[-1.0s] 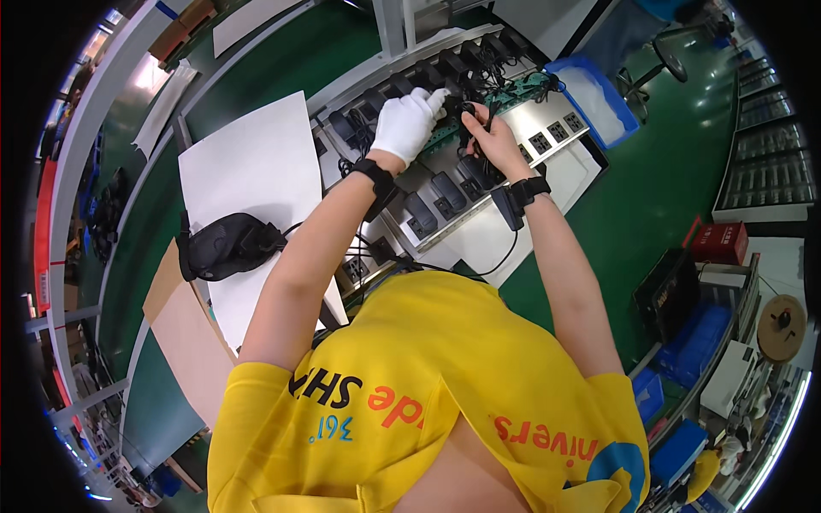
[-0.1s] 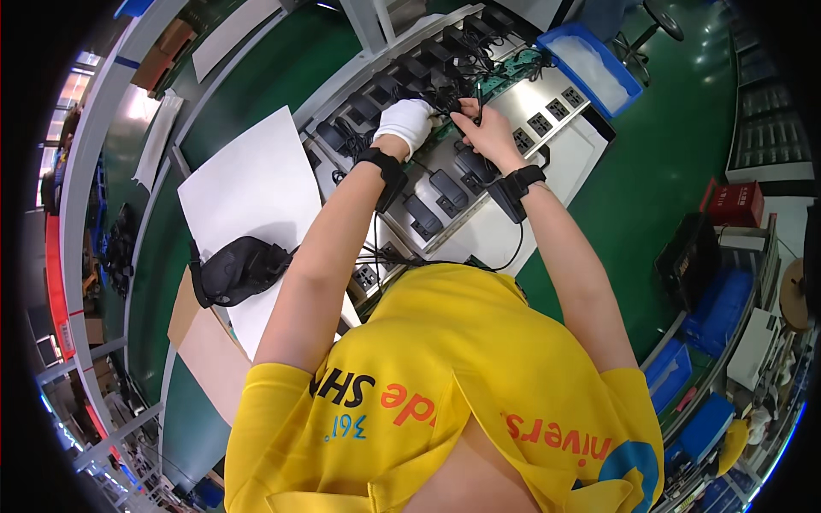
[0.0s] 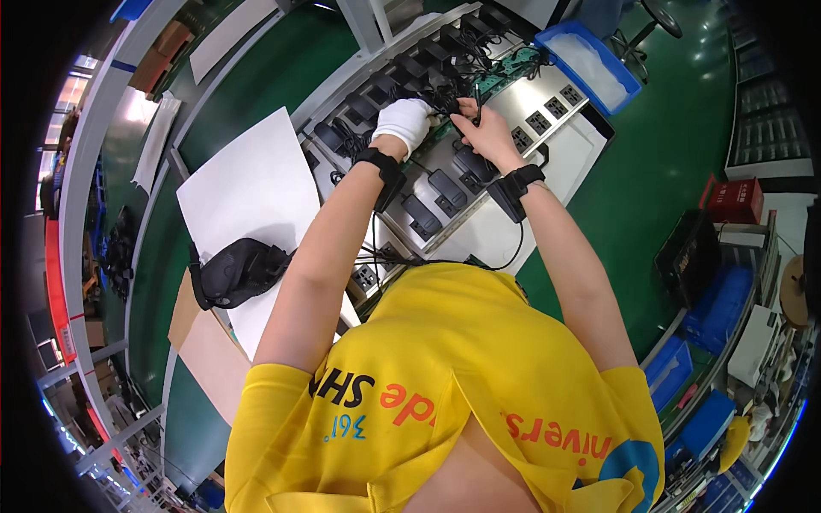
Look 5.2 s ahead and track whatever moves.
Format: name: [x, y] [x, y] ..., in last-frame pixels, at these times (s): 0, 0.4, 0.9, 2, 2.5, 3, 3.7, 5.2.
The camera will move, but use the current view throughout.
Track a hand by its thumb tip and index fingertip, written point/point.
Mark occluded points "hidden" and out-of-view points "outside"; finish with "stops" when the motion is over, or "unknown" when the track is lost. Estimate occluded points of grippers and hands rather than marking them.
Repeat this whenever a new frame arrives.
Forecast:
bundled black adapter cable: [458, 113] [459, 115] [465, 127] [493, 123] [465, 125] [463, 128] [460, 133] hidden
left hand: [436, 121]/[431, 116] [431, 121]/[430, 122] [445, 119]/[448, 102] [445, 100]/[431, 94] [434, 110]/[413, 90] [435, 111]/[415, 88] [434, 114]/[416, 92] [244, 304]/[235, 295]
right hand: [453, 118]/[459, 106] [457, 119]/[464, 107] [457, 138]/[454, 126] [500, 92]/[503, 92] [459, 105]/[469, 103] [461, 106]/[469, 105] [460, 103]/[462, 106] [231, 248]/[245, 238]

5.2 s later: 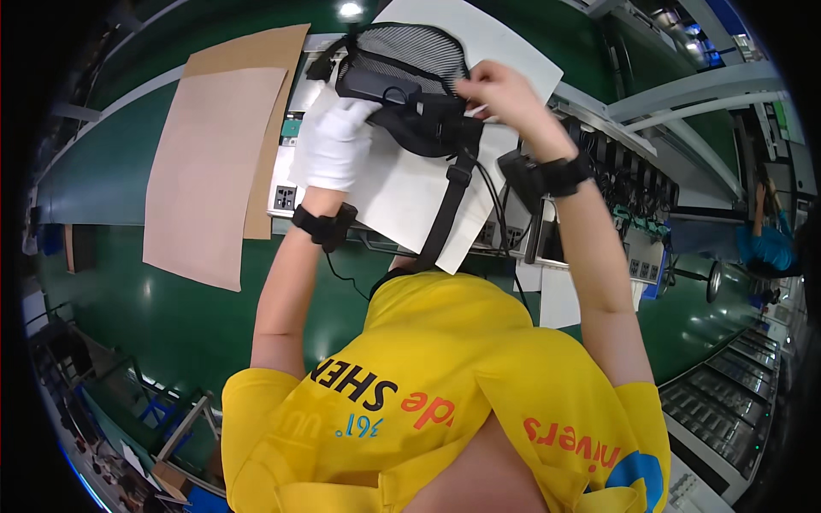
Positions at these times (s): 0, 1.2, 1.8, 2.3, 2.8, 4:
black waist bag: [410, 92] [423, 131] [410, 112] [401, 121] [403, 112] [539, 416]
left hand: [371, 122]/[379, 105] [419, 161]/[400, 116] [395, 193]/[412, 159] [375, 121]/[372, 133] [364, 130]/[369, 135] [467, 332]/[473, 332]
right hand: [456, 83]/[464, 93] [495, 152]/[490, 136] [458, 141]/[459, 114] [399, 154]/[405, 139] [403, 131]/[413, 119] [531, 444]/[540, 450]

